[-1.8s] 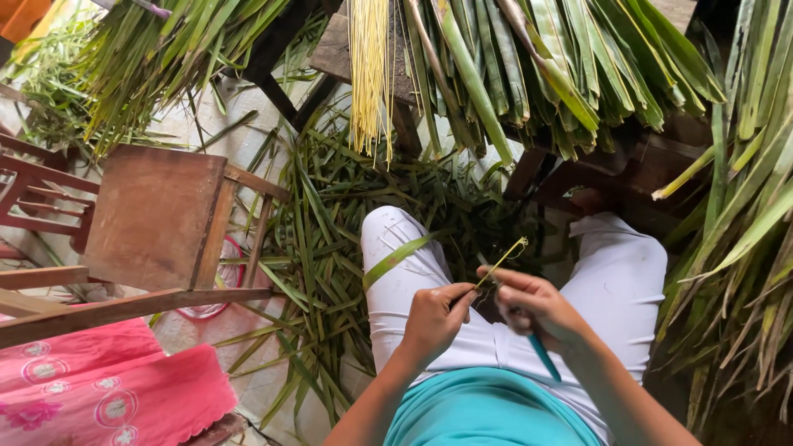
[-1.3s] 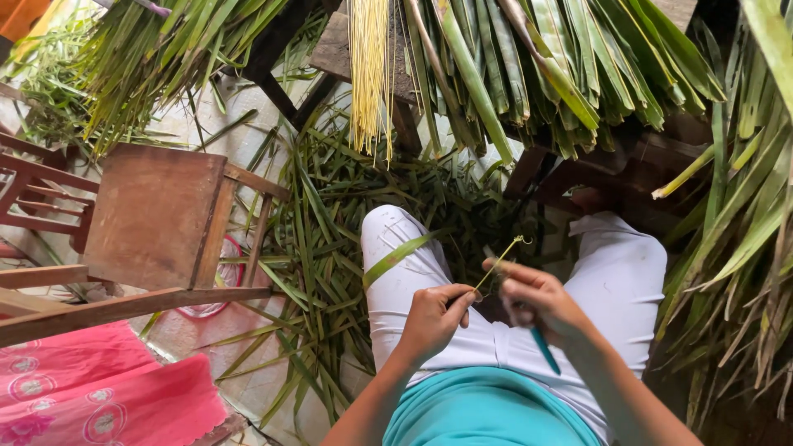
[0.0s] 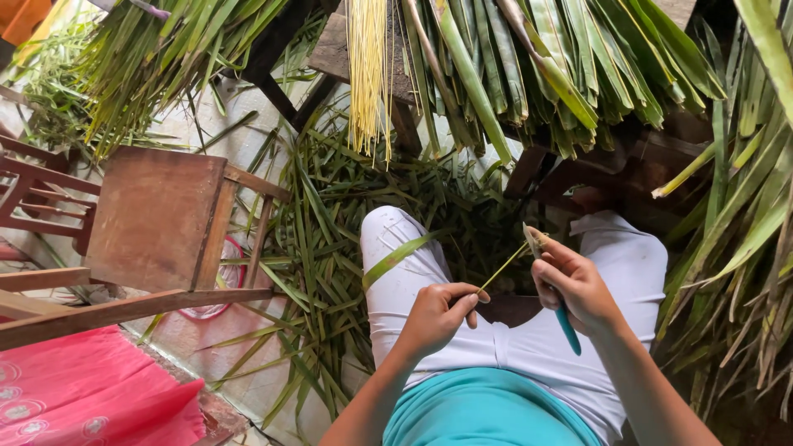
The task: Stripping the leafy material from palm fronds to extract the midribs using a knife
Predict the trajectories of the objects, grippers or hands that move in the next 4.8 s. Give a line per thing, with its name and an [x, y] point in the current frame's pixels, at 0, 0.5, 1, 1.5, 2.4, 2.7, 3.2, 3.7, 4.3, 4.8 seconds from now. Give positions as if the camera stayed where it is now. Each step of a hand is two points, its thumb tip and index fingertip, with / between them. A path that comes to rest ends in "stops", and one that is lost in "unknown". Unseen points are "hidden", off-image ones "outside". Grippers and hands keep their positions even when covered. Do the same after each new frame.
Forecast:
knife with teal handle: [554, 295] [550, 297] [529, 301] [517, 293] [519, 290] [517, 286] [497, 286] [477, 307] [471, 314] [471, 315]
thin yellow palm midrib: [483, 285] [482, 281] [386, 193] [345, 64] hidden hidden hidden hidden hidden hidden
long green palm leaflet: [468, 69] [468, 69] [468, 69] [468, 69] [441, 40] [430, 38] [419, 163] [471, 128] [477, 110] [511, 102]
left hand: [473, 300]/[487, 301] [471, 298]/[482, 295] [430, 231]/[430, 232] [386, 141]/[384, 144] [506, 136]/[475, 125] [467, 139]/[470, 128] [441, 248]/[441, 231] [443, 283]/[447, 278] [434, 290]/[441, 294] [435, 291]/[442, 303]
right hand: [532, 265]/[524, 230] [532, 266]/[529, 226] [515, 279]/[509, 247] [502, 277]/[496, 249] [506, 274]/[501, 247] [503, 269]/[498, 240] [482, 272]/[473, 237] [457, 289]/[443, 257] [448, 296]/[433, 261] [447, 308]/[427, 272]

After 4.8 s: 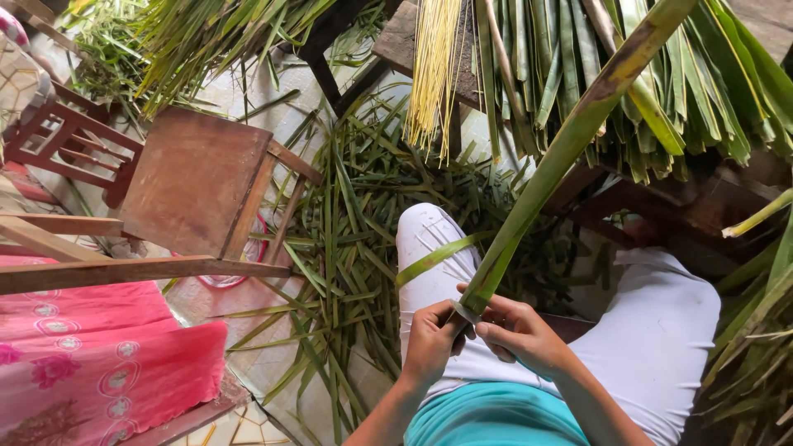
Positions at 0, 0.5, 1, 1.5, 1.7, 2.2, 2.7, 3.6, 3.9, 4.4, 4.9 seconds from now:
knife with teal handle: [501, 341] [511, 342] [517, 341] [507, 335] [512, 334] [529, 339] [525, 341] [527, 334] [551, 322] [522, 336] [543, 324]
long green palm leaflet: [576, 130] [559, 138] [528, 146] [547, 157] [547, 158] [552, 175] [546, 163] [551, 193] [555, 216] [515, 232] [527, 261]
left hand: [466, 309]/[472, 323] [467, 316]/[473, 328] [470, 312]/[482, 312] [479, 320]/[486, 322] [479, 322]/[486, 324] [478, 335]/[484, 327] [481, 330]/[499, 306] [480, 324]/[495, 308] [464, 345]/[479, 330] [482, 322]/[496, 290] [451, 342]/[473, 312]
right hand: [477, 330]/[461, 288] [490, 327]/[470, 304] [493, 325]/[476, 294] [488, 328]/[475, 301] [489, 323]/[483, 293] [511, 313]/[504, 273] [507, 315]/[501, 276] [515, 302]/[514, 262] [546, 284]/[545, 245] [512, 304]/[512, 264] [540, 285]/[538, 247]

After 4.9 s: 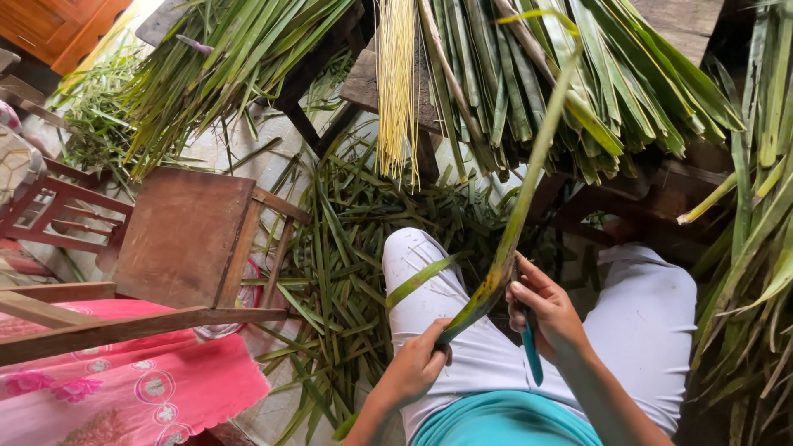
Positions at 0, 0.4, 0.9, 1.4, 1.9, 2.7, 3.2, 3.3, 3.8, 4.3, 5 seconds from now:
knife with teal handle: [525, 326] [509, 342] [520, 337] [513, 341] [523, 337] [535, 333] [525, 354] [541, 342] [565, 324] [605, 311] [663, 279]
long green palm leaflet: [502, 266] [487, 265] [491, 282] [486, 287] [487, 295] [490, 305] [498, 304] [495, 317] [492, 322] [497, 311] [466, 282]
left hand: [439, 356]/[458, 323] [478, 331]/[484, 312] [453, 348]/[470, 333] [472, 330]/[485, 316] [463, 342]/[479, 311] [462, 344]/[481, 320] [493, 328]/[506, 305] [484, 340]/[499, 315] [461, 358]/[481, 336] [448, 350]/[466, 334] [419, 312]/[433, 305]
right hand: [516, 288]/[511, 251] [498, 311]/[496, 272] [509, 304]/[508, 265] [502, 311]/[501, 272] [513, 308]/[514, 269] [533, 299]/[533, 259] [521, 318]/[518, 278] [536, 309]/[533, 269] [572, 286]/[569, 249] [619, 270]/[618, 233] [697, 245]/[708, 211]

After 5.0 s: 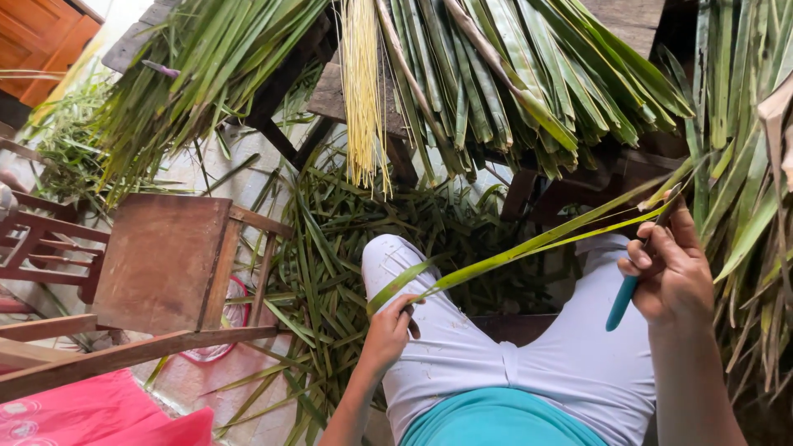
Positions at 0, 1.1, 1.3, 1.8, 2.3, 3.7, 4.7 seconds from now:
knife with teal handle: [639, 263] [519, 329] [518, 343] [521, 343] [536, 333] [539, 320] [555, 296]
long green palm leaflet: [452, 280] [474, 279] [482, 278] [486, 293] [491, 303] [446, 289] [460, 300]
left hand: [409, 313]/[423, 306] [474, 297]/[475, 287] [475, 297]/[477, 288] [480, 308]/[481, 292] [476, 322]/[479, 314] [455, 303]/[457, 299] [466, 313]/[464, 324]
right hand: [668, 227]/[676, 194] [512, 303]/[504, 265] [510, 322]/[499, 284] [507, 320]/[498, 282] [520, 304]/[516, 267] [530, 292]/[528, 259] [555, 259]/[558, 237]

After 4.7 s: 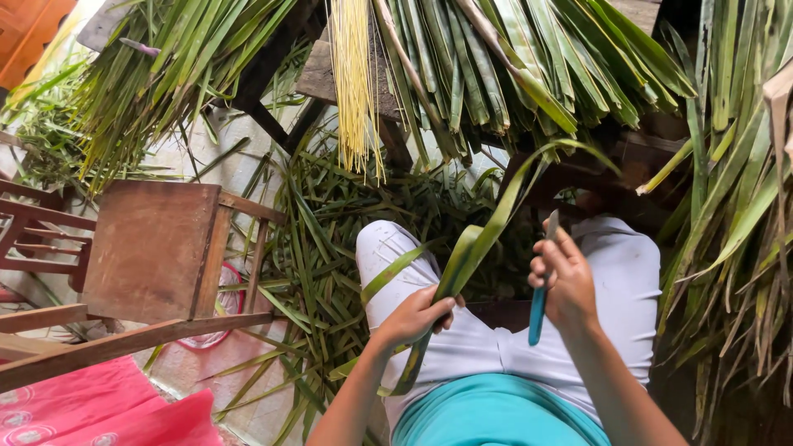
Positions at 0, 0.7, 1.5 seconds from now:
knife with teal handle: [543, 280] [505, 311] [513, 336]
long green palm leaflet: [449, 287] [447, 310] [469, 287]
left hand: [455, 300]/[453, 311] [430, 247]/[406, 209] [476, 289]/[477, 280]
right hand: [543, 243]/[546, 221] [491, 275]/[499, 247] [503, 303]/[496, 269]

